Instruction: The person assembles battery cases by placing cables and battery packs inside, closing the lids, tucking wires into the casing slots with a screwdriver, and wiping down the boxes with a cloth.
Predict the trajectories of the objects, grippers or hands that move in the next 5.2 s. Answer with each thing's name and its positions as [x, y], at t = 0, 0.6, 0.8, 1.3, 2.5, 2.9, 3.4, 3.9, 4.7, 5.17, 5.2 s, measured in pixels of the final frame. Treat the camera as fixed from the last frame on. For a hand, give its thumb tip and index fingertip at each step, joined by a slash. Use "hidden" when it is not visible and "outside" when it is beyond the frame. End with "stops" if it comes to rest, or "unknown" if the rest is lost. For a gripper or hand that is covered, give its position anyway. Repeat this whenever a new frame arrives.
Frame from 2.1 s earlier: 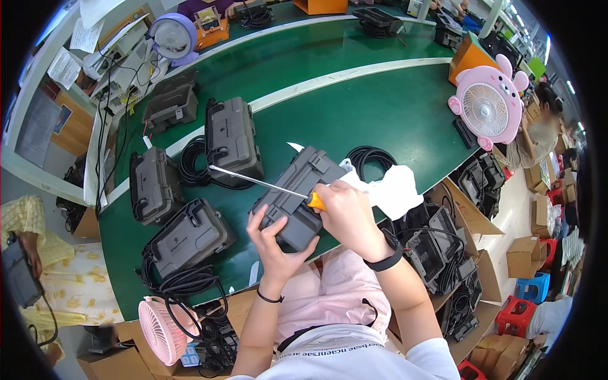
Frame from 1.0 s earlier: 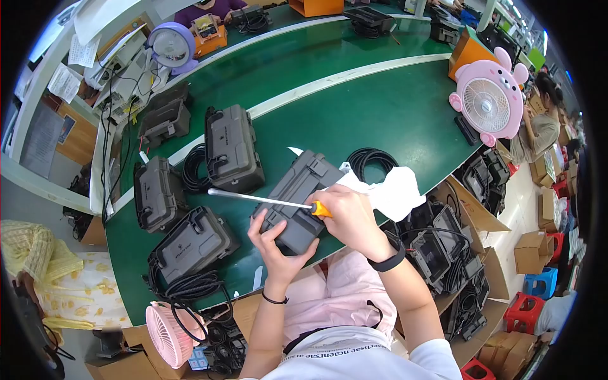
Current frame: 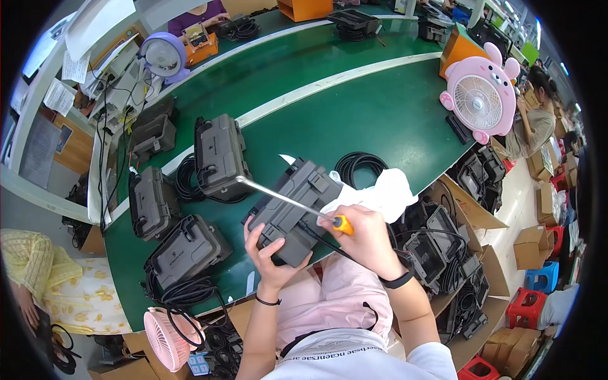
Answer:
yellow-handled screwdriver: [316, 213] [306, 220] [299, 219] [295, 236] [380, 200] [326, 216] [472, 81] [310, 209] [408, 112] [443, 88] [441, 89]
white cloth: [382, 197] [384, 197] [382, 198] [380, 201] [378, 196] [383, 198] [418, 127] [376, 178] [394, 145] [402, 131] [402, 131]
closed grey battery case: [295, 211] [293, 212] [291, 211] [291, 211] [294, 212] [292, 213] [300, 218] [291, 216] [291, 216] [291, 225] [290, 225]
left hand: [307, 248]/[280, 241] [306, 249]/[283, 246] [306, 247]/[281, 244] [309, 250]/[288, 251] [309, 248]/[285, 246] [308, 255]/[297, 251] [308, 258]/[294, 256] [305, 253]/[283, 249] [298, 254]/[271, 247] [300, 263]/[272, 257] [300, 263]/[272, 257]
right hand: [331, 226]/[333, 220] [319, 228]/[325, 223] [317, 228]/[316, 221] [329, 234]/[319, 226] [355, 215]/[365, 223] [342, 224]/[336, 215] [450, 84]/[449, 87] [339, 211]/[333, 203] [422, 133]/[420, 126] [432, 104]/[436, 92] [430, 108]/[435, 95]

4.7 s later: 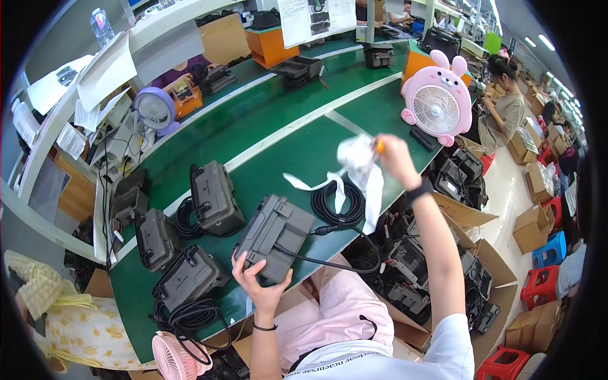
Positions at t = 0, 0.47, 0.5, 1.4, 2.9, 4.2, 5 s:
yellow-handled screwdriver: [364, 135] [396, 106] [395, 108] [323, 271] [322, 277] [319, 289] [331, 303]
white cloth: [359, 166] [365, 153] stops
left hand: [286, 271]/[261, 263] [289, 278]/[263, 271] [289, 278]/[263, 271] [285, 277]/[252, 259] [290, 283]/[261, 276] [289, 282]/[264, 274] [277, 281]/[250, 264]
right hand: [380, 150]/[376, 145] [389, 123]/[391, 111] [388, 127]/[391, 114] [344, 290]/[335, 273] [344, 292]/[335, 280] [334, 304]/[327, 290] [354, 318]/[341, 306]

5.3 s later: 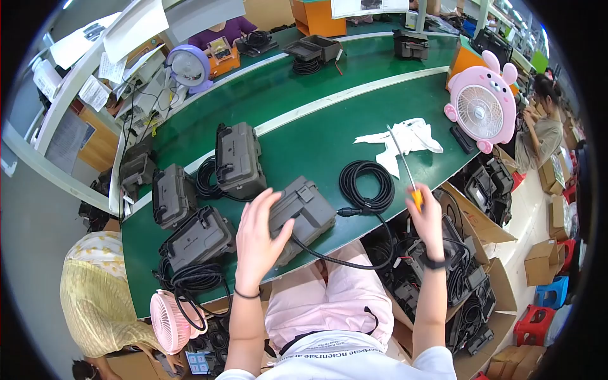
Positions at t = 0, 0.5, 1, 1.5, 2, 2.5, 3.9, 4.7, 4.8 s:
yellow-handled screwdriver: [409, 177] [390, 135] [294, 209] [276, 220] [285, 211] [278, 219] [330, 209] [353, 249] [353, 249]
white cloth: [405, 141] [406, 140] [351, 171] [341, 169] [339, 172] [338, 171] [348, 175] stops
closed grey battery case: [296, 217] [294, 219] [284, 218] [283, 217] [278, 219] [279, 219] [285, 217] stops
left hand: [294, 222]/[275, 196] [300, 215]/[289, 185] [297, 256]/[259, 212] [292, 253]/[259, 215] [292, 253]/[264, 220] [295, 253]/[268, 223] [295, 257]/[300, 238] [298, 259]/[298, 244] [298, 259]/[297, 246]
right hand: [409, 201]/[413, 188] [391, 155]/[397, 142] [310, 229]/[303, 212] [296, 237]/[287, 219] [298, 228]/[294, 210] [303, 235]/[290, 217] [336, 234]/[336, 216] [372, 259]/[357, 244] [372, 256]/[356, 243]

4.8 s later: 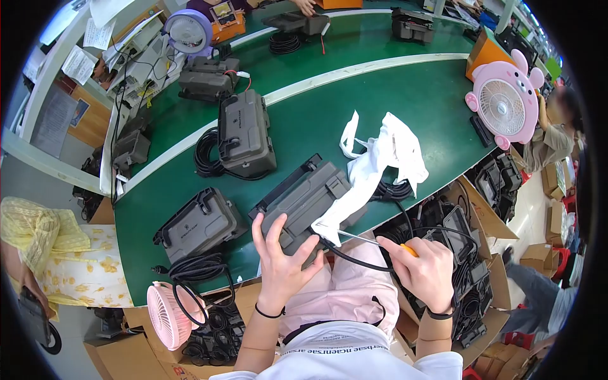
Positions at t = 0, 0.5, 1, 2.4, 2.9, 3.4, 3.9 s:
yellow-handled screwdriver: [378, 244] [379, 253] [382, 247] [393, 121] [441, 128] [424, 175] [379, 201]
white cloth: [380, 163] [383, 163] [382, 164] [374, 153] [414, 114] stops
closed grey battery case: [304, 204] [305, 205] [304, 205] [313, 208] [314, 212] [308, 227] [304, 231]
coiled black cable: [389, 187] [389, 187] [389, 187] [389, 187] [389, 187] [398, 160] [296, 240]
left hand: [314, 252]/[316, 239] [313, 251]/[307, 243] [312, 251]/[305, 243] [313, 253]/[304, 239] [318, 260]/[313, 243] [310, 270]/[254, 228] [314, 275]/[249, 240]
right hand: [397, 253]/[383, 239] [404, 271]/[380, 244] [408, 264]/[385, 239] [395, 144]/[402, 137] [424, 135]/[430, 131] [400, 177]/[419, 180] [349, 242]/[377, 234]

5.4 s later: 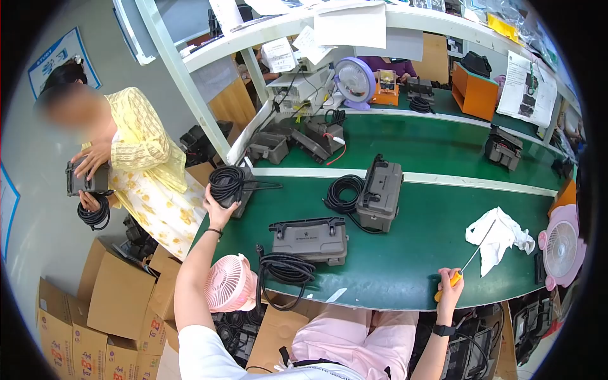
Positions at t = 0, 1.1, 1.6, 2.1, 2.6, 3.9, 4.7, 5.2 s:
closed grey battery case: [309, 241] [308, 196] [292, 190] [299, 192] [297, 186] [299, 179] stops
closed grey battery case: [380, 195] [380, 195] [380, 195] [380, 195] [380, 195] [371, 186] [343, 173] [346, 174]
open grey battery case with red wires: [318, 138] [318, 138] [318, 138] [318, 138] [318, 138] [318, 138] [318, 138] [304, 142]
coiled black cable: [286, 269] [294, 233] [284, 199] [287, 202] [281, 193] [292, 186] stops
left hand: [237, 204]/[205, 183] [305, 201]/[287, 184] [282, 173]/[270, 180] [293, 182]/[296, 171] [284, 188]/[285, 169] [358, 179]/[361, 163] [330, 172]/[322, 172] [317, 144]/[313, 130]

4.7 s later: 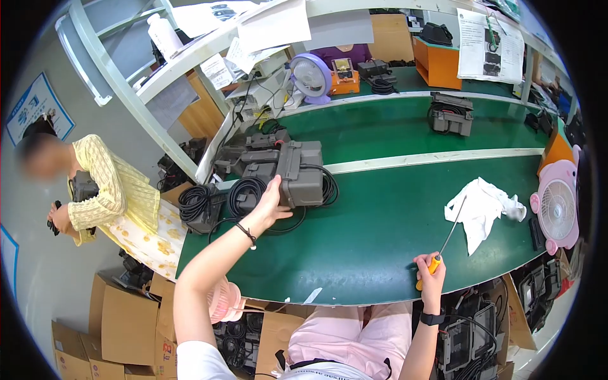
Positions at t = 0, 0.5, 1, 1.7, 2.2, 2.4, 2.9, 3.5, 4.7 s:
yellow-handled screwdriver: [442, 250] [442, 251] [441, 250] [452, 242] [491, 250] [470, 265] [455, 275] [457, 272] [455, 269]
open grey battery case with red wires: [263, 146] [267, 145] [268, 139] [395, 129] [460, 187] [459, 197] stops
open grey battery case with red wires: [228, 161] [228, 161] [228, 161] [228, 161] [228, 161] [228, 161] [240, 156] [289, 126] [421, 150]
left hand: [282, 175]/[279, 177] [272, 149]/[268, 136] [282, 146]/[272, 131] [391, 152]/[385, 125] [455, 219]/[465, 202] [446, 205]/[461, 187] [244, 151]/[234, 140] [277, 122]/[273, 123] [409, 145]/[405, 141]
right hand: [419, 258]/[427, 264] [419, 259]/[427, 265] [419, 260]/[426, 265] [449, 257]/[447, 252] [490, 258]/[489, 255] [469, 271]/[469, 263] [442, 282]/[454, 274] [442, 280]/[453, 272] [438, 276]/[450, 268]

